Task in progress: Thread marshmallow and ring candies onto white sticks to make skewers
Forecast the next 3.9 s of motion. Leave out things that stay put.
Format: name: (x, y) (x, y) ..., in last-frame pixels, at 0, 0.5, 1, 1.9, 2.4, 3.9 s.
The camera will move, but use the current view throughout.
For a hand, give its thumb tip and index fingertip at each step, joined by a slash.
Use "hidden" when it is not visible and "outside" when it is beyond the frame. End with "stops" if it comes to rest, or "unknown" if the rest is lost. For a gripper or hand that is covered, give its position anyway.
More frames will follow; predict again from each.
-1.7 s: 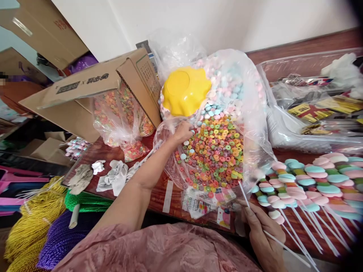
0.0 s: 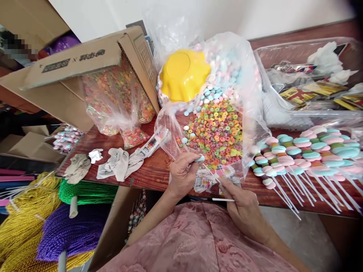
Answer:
white stick: (212, 173) (210, 178) (211, 179) (233, 162) (229, 163) (217, 171)
white stick: (223, 199) (223, 199) (225, 197) (255, 194) (251, 195) (227, 194)
blue marshmallow: (200, 159) (199, 161) (199, 162) (239, 169) (236, 170) (221, 173)
left hand: (202, 163)/(202, 158) (199, 166)/(205, 164) (203, 167)/(202, 158) (197, 150)/(199, 152) (201, 154)/(204, 153) (209, 167)/(212, 163)
right hand: (225, 189)/(214, 177) (219, 189)/(209, 179) (217, 188)/(208, 181) (238, 181)/(235, 175) (237, 182)/(235, 176) (230, 187)/(221, 178)

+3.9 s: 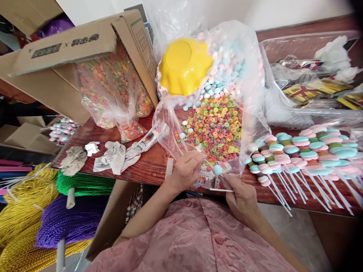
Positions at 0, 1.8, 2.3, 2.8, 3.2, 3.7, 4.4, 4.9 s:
white stick: (213, 167) hidden (226, 162) (210, 161) (203, 168) (202, 171) (203, 168) (205, 167)
white stick: (222, 190) hidden (249, 191) (235, 193) (221, 193) (215, 194) (213, 190) (215, 189)
blue marshmallow: (217, 169) hidden (233, 168) (220, 168) (212, 173) (210, 175) (206, 172) (210, 171)
blue marshmallow: hidden hidden hidden (191, 143) (188, 155) (189, 156) (191, 158) (195, 159)
reddish ring candy: (204, 158) hidden (229, 165) (215, 165) (207, 170) (205, 172) hidden hidden

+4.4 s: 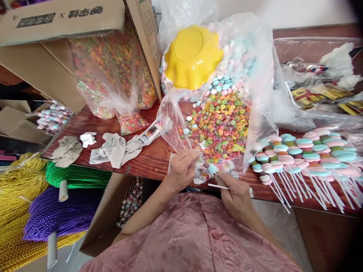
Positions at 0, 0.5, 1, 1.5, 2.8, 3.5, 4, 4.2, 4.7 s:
white stick: (208, 165) (210, 163) (221, 168) (231, 165) (227, 168) (228, 160) (230, 163) (227, 162) (222, 163)
white stick: (219, 187) (220, 186) (230, 186) (243, 191) (238, 196) (236, 180) (238, 184) (235, 183) (231, 185)
blue marshmallow: (212, 169) (215, 168) (224, 169) (236, 169) (232, 171) (233, 164) (235, 167) (232, 166) (227, 166)
blue marshmallow: (199, 154) (202, 155) (218, 164) (228, 161) (223, 164) (223, 155) (225, 158) (222, 158) (217, 159)
reddish ring candy: hidden hidden hidden (232, 165) (227, 168) (228, 160) (230, 163) (227, 163) (222, 163)
left hand: (195, 159)/(204, 153) (204, 159)/(205, 150) (215, 170)/(222, 161) (194, 138)/(197, 138) (198, 145)/(200, 149) (194, 140)/(196, 139) (201, 146)/(204, 147) (201, 143)/(202, 144) (210, 152)/(206, 145)
right hand: (216, 179)/(209, 177) (222, 179)/(214, 173) (227, 178)/(220, 174) (235, 177)/(234, 171) (234, 179)/(231, 173) (235, 173)/(231, 169) (237, 176)/(233, 170) (234, 175)/(231, 170) (231, 175)/(227, 170)

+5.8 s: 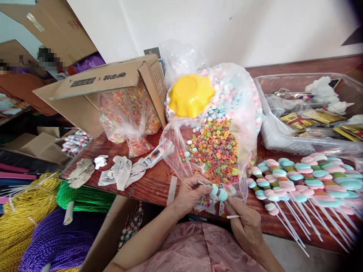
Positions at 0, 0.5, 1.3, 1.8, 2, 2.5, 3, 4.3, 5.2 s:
white stick: (218, 193) (241, 188) (238, 186) (225, 189) (228, 190) (220, 195) (216, 193) (226, 184) (217, 191)
white stick: (233, 217) (260, 213) (259, 213) (235, 214) (242, 218) (230, 226) (220, 217) (235, 206) (224, 213)
blue marshmallow: (222, 195) (244, 191) (242, 190) (230, 193) (233, 195) (225, 199) (221, 197) (230, 189) (222, 195)
blue marshmallow: (214, 190) (238, 184) (235, 182) (220, 186) (224, 186) (215, 190) (211, 189) (222, 180) (213, 187)
blue marshmallow: hidden hidden (198, 163) (204, 168) (205, 172) (202, 181) (199, 180) (213, 168) (203, 177)
green ring candy: (209, 188) (234, 178) (231, 176) (215, 180) (218, 180) (209, 185) (205, 184) (217, 174) (207, 182)
left hand: (213, 188)/(212, 186) (201, 130)/(199, 135) (199, 161)/(199, 163) (208, 171)/(204, 166) (208, 175)/(206, 169) (204, 183)/(203, 178) (200, 183)/(198, 176) (197, 163)/(198, 160) (206, 180)/(205, 175)
right hand: (227, 204)/(220, 194) (244, 201)/(240, 194) (240, 197)/(236, 195) (232, 202)/(226, 195) (234, 203)/(228, 195) (231, 210)/(223, 201) (231, 210)/(222, 200) (233, 199)/(227, 196) (227, 205)/(220, 200)

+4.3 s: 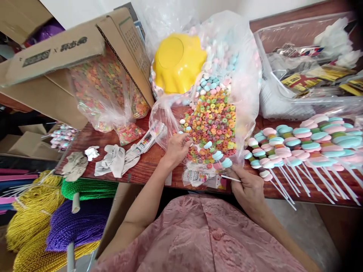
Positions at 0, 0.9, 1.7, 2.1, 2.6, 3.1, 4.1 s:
white stick: (222, 159) (213, 167) (211, 165) (213, 165) (317, 152) hidden hidden
white stick: (231, 178) (220, 186) (218, 186) (214, 186) (317, 178) (306, 182) (241, 158)
blue marshmallow: (226, 163) (218, 170) (216, 169) (217, 168) hidden hidden hidden
blue marshmallow: (217, 156) (208, 164) (206, 162) (209, 162) hidden hidden hidden
blue marshmallow: (208, 145) (198, 155) (198, 154) (205, 153) hidden hidden hidden
green ring candy: (213, 150) (203, 160) (202, 158) hidden hidden hidden hidden
left hand: (192, 142)/(193, 140) (201, 158)/(199, 154) (195, 152)/(197, 148) (203, 151)/(205, 150) (186, 149)/(186, 144) (181, 133)/(182, 134) (185, 135)/(190, 135)
right hand: (229, 173)/(223, 171) (223, 179)/(216, 175) (220, 177)/(212, 181) (226, 177)/(216, 180) (319, 168)/(318, 152) (257, 168)/(258, 154) (242, 171)/(240, 164)

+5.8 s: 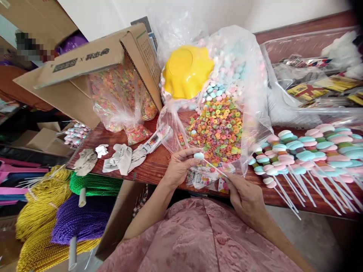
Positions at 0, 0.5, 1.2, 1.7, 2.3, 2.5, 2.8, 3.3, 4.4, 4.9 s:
white stick: (216, 168) (215, 169) (216, 168) (217, 172) (210, 170) (213, 175) (224, 166) (223, 160) (216, 169) (226, 166)
pale blue-white marshmallow: (199, 156) (199, 155) (201, 153) (205, 157) (203, 156) (211, 168) (223, 164) (228, 166) (213, 166) (226, 165)
yellow-orange ring candy: hidden hidden hidden hidden hidden hidden hidden hidden (204, 159) (220, 161)
left hand: (203, 160)/(202, 152) (202, 158)/(199, 149) (203, 154)/(199, 149) (204, 162)/(207, 157) (202, 161)/(209, 152) (207, 171)/(219, 163) (209, 162)/(217, 149) (197, 142)/(200, 144) (206, 159)/(206, 157) (221, 162)/(223, 160)
right hand: (229, 183)/(221, 174) (228, 183)/(220, 174) (228, 182)/(222, 175) (225, 185)/(218, 175) (216, 181)/(208, 175) (215, 181)/(209, 181) (227, 175)/(223, 171) (230, 176)/(226, 171) (222, 176)/(215, 170) (227, 175)/(223, 168)

